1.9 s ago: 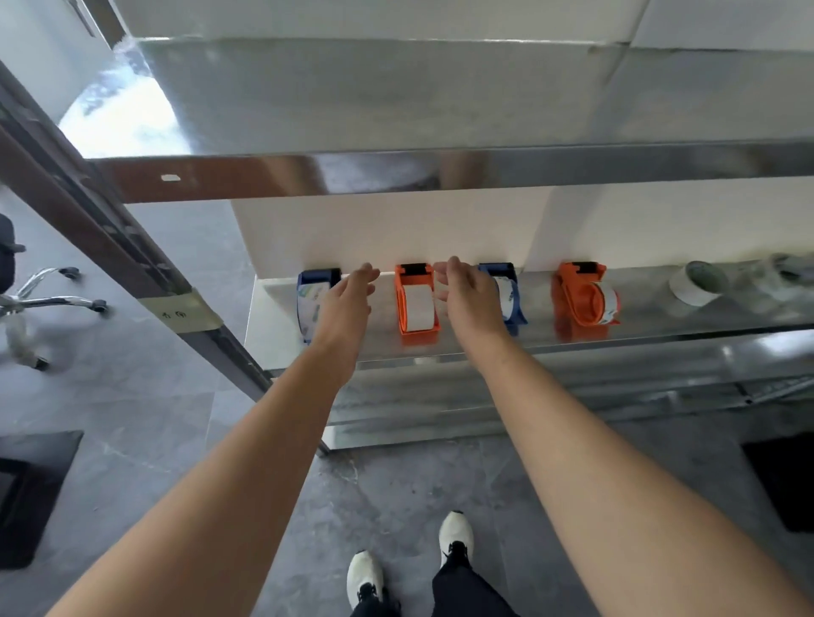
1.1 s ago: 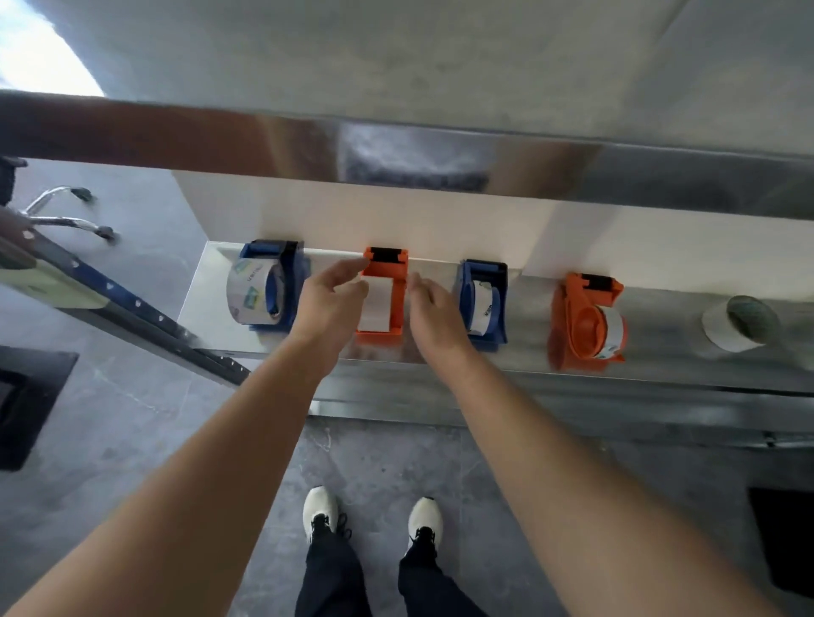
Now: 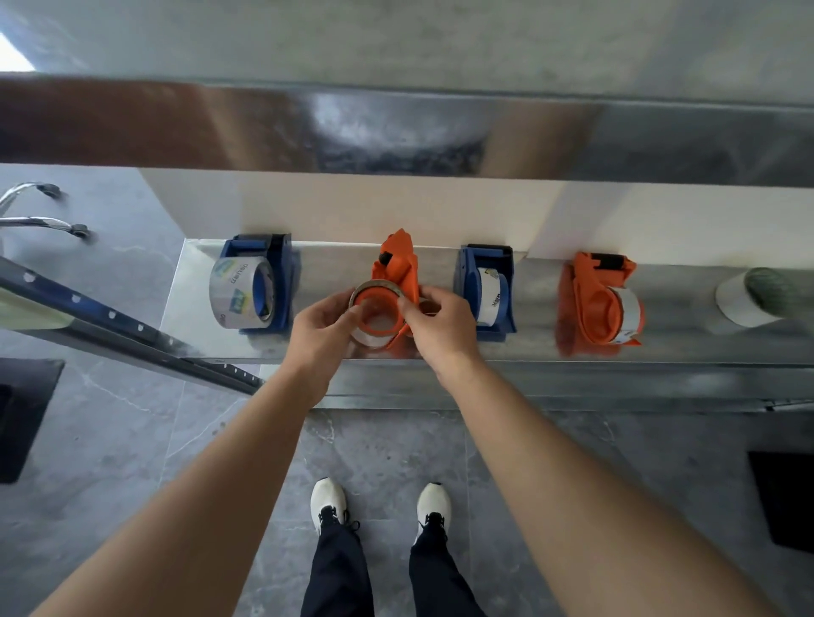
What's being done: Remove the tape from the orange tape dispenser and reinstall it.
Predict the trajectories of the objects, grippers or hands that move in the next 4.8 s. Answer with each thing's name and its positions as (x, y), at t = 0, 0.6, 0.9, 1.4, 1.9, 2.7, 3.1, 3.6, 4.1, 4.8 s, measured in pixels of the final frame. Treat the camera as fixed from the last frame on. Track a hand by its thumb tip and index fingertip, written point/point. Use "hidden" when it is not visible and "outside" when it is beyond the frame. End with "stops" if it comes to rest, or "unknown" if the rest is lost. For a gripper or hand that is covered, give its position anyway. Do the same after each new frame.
empty white tape core: (376, 314) (372, 312) (371, 310) (371, 310) (368, 307) (373, 270) (391, 281) (493, 363) outside outside
left hand: (361, 310)/(371, 297) (348, 308)/(346, 297) (346, 306)/(345, 293) (348, 305)/(347, 292) (347, 295)/(351, 294) (320, 263)/(348, 263) (325, 270)/(356, 257) (407, 313)/(456, 308) (729, 400)/(796, 393) outside
right hand: (400, 293)/(401, 294) (395, 285)/(394, 281) (428, 275)/(417, 277) (413, 276)/(420, 251) (376, 306)/(383, 294) (391, 255)/(398, 242) (432, 268)/(445, 247) (543, 372)/(581, 312) outside outside

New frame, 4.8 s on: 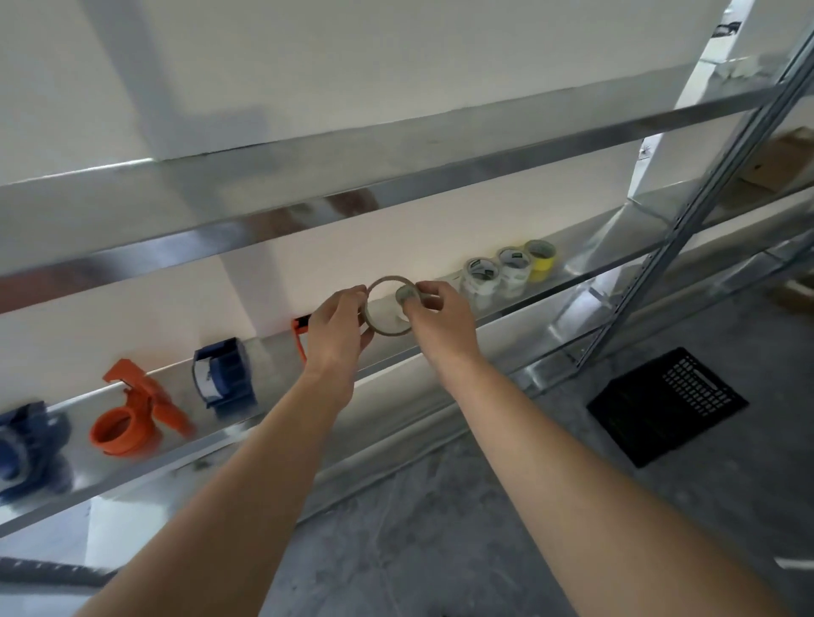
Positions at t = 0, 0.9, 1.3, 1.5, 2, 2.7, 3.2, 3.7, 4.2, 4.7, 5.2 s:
empty white tape core: (392, 305) (450, 282) (452, 284) (451, 288) (448, 286) (457, 282) (449, 286) stops
clear tape roll with printed core: (481, 276) (481, 276) (481, 276) (481, 276) (481, 276) (481, 276) (479, 278) (479, 274) (480, 254) (473, 227) (456, 233)
left hand: (359, 299)/(371, 292) (427, 275)/(434, 278) (433, 273)/(440, 278) (438, 273)/(448, 275) (440, 271)/(450, 271) (459, 245)/(465, 250) (473, 255)/(478, 262) (469, 256)/(475, 256) (470, 246)/(470, 233) (471, 225)/(470, 214) (457, 243)/(444, 215)
right hand: (406, 296)/(413, 286) (463, 273)/(467, 269) (468, 275)/(473, 274) (468, 279)/(471, 278) (459, 280)/(456, 282) (493, 257)/(494, 260) (495, 267)/(501, 265) (495, 263)/(504, 263) (500, 239)/(506, 241) (501, 220)/(499, 204) (490, 226)/(483, 213)

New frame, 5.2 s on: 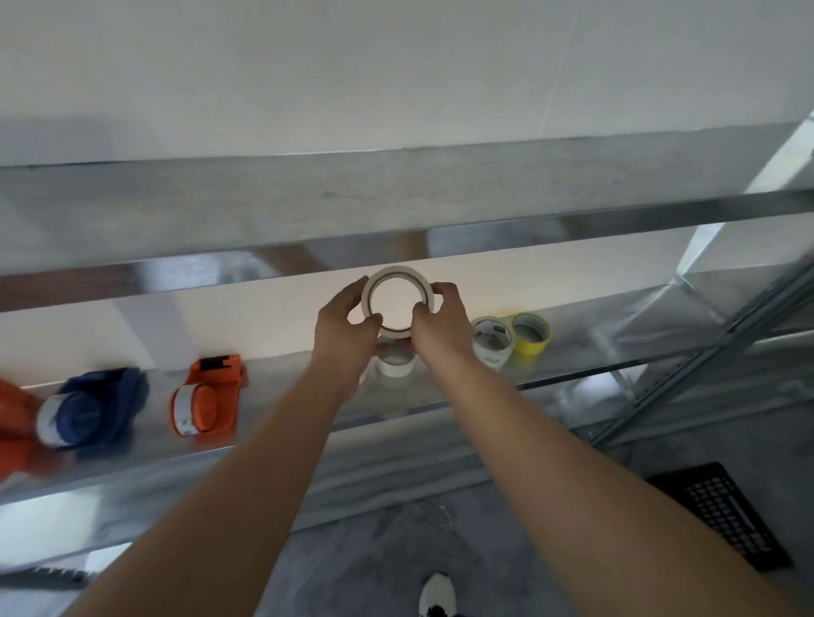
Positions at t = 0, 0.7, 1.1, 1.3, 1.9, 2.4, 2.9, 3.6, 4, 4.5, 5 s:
clear tape roll with printed core: (398, 302) (287, 364) (233, 400) (183, 425) outside outside outside outside outside outside outside
left hand: (374, 327)/(372, 283) (248, 394)/(245, 351) (180, 439)/(180, 387) (117, 467)/(115, 414) outside outside outside outside outside outside outside
right hand: (429, 309)/(429, 288) (296, 368)/(316, 355) (239, 425)/(239, 372) (192, 446)/(187, 395) outside outside outside outside outside outside outside

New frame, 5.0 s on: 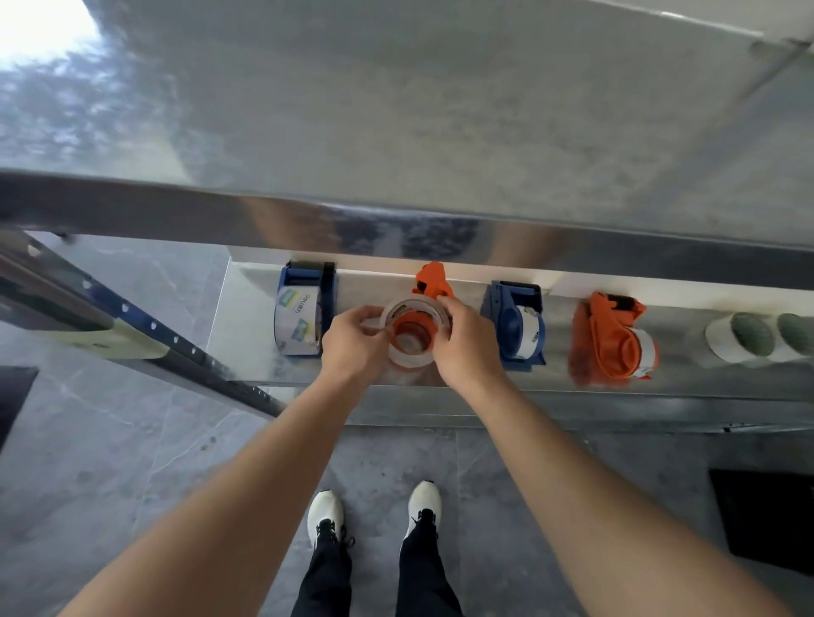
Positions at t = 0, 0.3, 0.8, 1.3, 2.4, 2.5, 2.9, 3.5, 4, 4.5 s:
clear tape roll with printed core: (415, 332) (417, 335) (413, 335) (416, 336) (416, 331) (414, 331) (414, 338) (419, 349) (419, 353) (420, 356)
left hand: (392, 324)/(390, 311) (392, 330)/(396, 315) (393, 327)/(386, 313) (393, 325)/(385, 310) (391, 314)/(386, 317) (398, 317)/(391, 319) (411, 330)/(414, 329) (418, 352)/(418, 339) (429, 329)/(423, 341) (423, 326)/(421, 347)
right hand: (440, 320)/(440, 291) (435, 336)/(438, 298) (427, 333)/(426, 301) (461, 326)/(463, 303) (446, 320)/(449, 308) (444, 322)/(446, 306) (441, 303)/(433, 303) (422, 309)/(419, 314) (431, 302)/(432, 314) (423, 301)/(426, 315)

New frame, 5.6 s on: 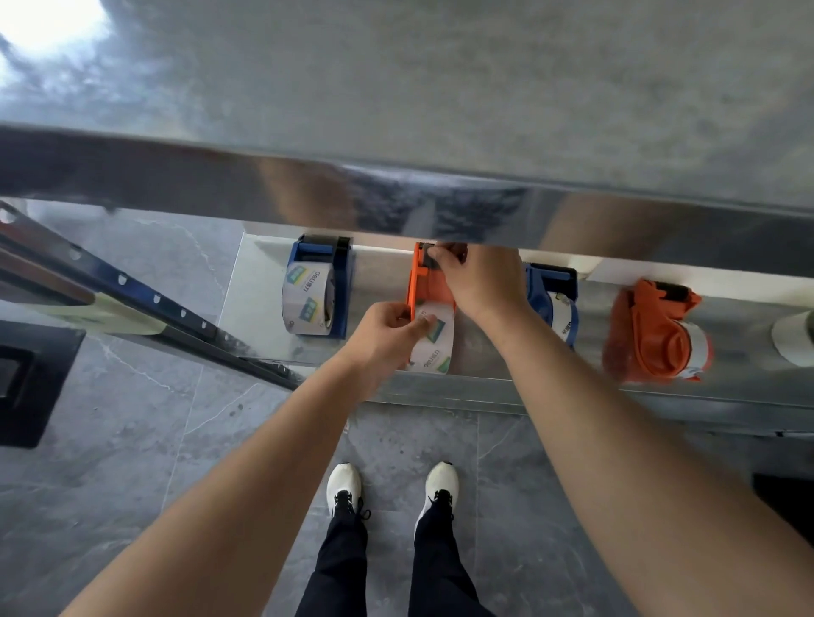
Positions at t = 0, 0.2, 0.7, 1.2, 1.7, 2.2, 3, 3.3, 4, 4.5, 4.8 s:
orange tape dispenser: (431, 293) (428, 292) (424, 299) (417, 300) (419, 300) (427, 304) (427, 310) (424, 310) (415, 308) (410, 283) (408, 283)
clear tape roll with printed core: (432, 337) (428, 337) (424, 344) (415, 346) (415, 343) (414, 346) (405, 354) (401, 352) (394, 348) (409, 318) (409, 309)
left hand: (430, 315)/(436, 325) (428, 321)/(434, 328) (422, 321)/(425, 335) (414, 316)/(415, 332) (417, 317)/(420, 333) (417, 336)/(420, 328) (404, 347)/(411, 336) (398, 344)/(409, 335) (391, 341)/(405, 334) (409, 284)/(418, 304) (412, 271)/(412, 284)
right hand: (440, 243)/(454, 253) (432, 244)/(444, 250) (421, 247)/(432, 252) (413, 243)/(425, 248) (419, 230)/(429, 237) (448, 215)/(453, 233) (440, 232)/(450, 243) (437, 267)/(454, 279) (435, 279)/(443, 294) (442, 243)/(411, 267) (447, 245)/(418, 263)

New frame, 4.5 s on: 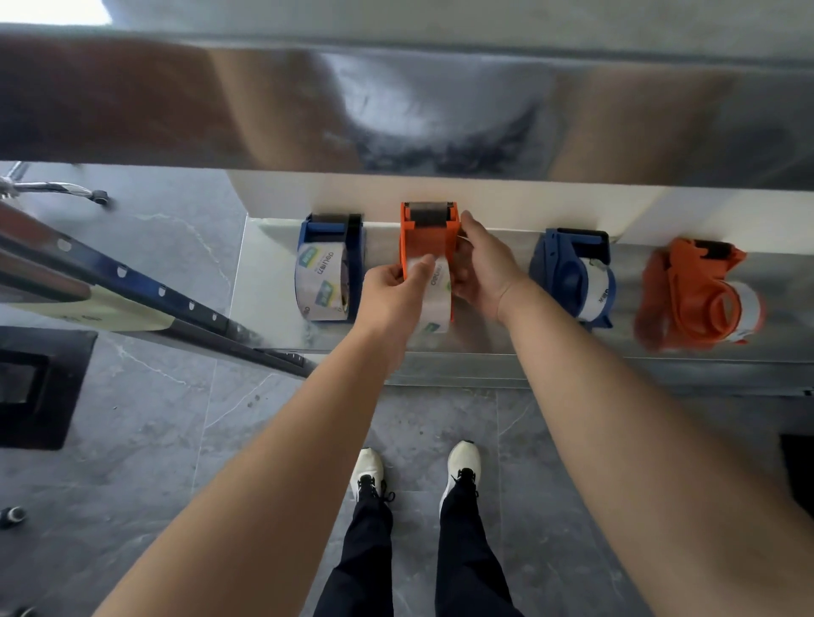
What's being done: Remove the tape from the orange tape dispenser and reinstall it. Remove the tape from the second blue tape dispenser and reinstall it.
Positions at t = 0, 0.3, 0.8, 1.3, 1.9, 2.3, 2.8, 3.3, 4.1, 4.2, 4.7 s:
narrow white tape core: (594, 289) (594, 289) (594, 289) (594, 289) (594, 289) (594, 289) (594, 289) (594, 289) (594, 289) (594, 290) (554, 287)
left hand: (430, 259)/(440, 280) (431, 244)/(432, 259) (426, 232)/(430, 262) (420, 204)/(429, 245) (394, 230)/(441, 255) (486, 302)/(506, 306) (613, 367)/(618, 362) (646, 307)/(626, 296) (607, 286)/(607, 273) (609, 281)/(597, 263) (586, 285)/(550, 258)
right hand: (462, 212)/(431, 240) (467, 213)/(436, 236) (481, 223)/(457, 242) (499, 228)/(472, 244) (539, 238)/(490, 258) (594, 296)/(539, 311) (725, 368)/(649, 362) (725, 295)/(693, 311) (650, 281)/(628, 285) (640, 285)/(616, 295) (600, 316)/(604, 290)

